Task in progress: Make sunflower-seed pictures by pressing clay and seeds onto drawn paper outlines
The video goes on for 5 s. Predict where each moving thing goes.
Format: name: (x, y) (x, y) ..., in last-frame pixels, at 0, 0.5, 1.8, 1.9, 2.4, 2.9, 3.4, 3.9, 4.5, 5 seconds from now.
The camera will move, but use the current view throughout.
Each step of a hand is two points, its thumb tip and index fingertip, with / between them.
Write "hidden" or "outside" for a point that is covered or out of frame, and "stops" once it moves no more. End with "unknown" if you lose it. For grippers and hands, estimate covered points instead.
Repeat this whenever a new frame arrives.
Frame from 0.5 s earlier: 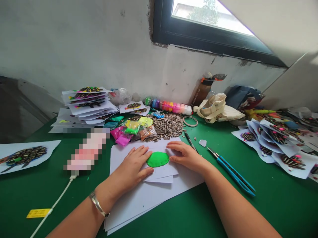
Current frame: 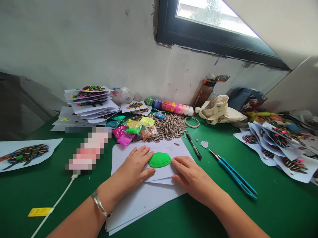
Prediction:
right hand: (175, 174)/(169, 164) (173, 176)/(167, 164) (165, 187)/(159, 167) (165, 188)/(159, 167) (162, 186)/(158, 165) (163, 181)/(162, 160) (162, 175)/(163, 155) (157, 165)/(158, 150) (161, 161)/(158, 152) (163, 160)/(158, 151)

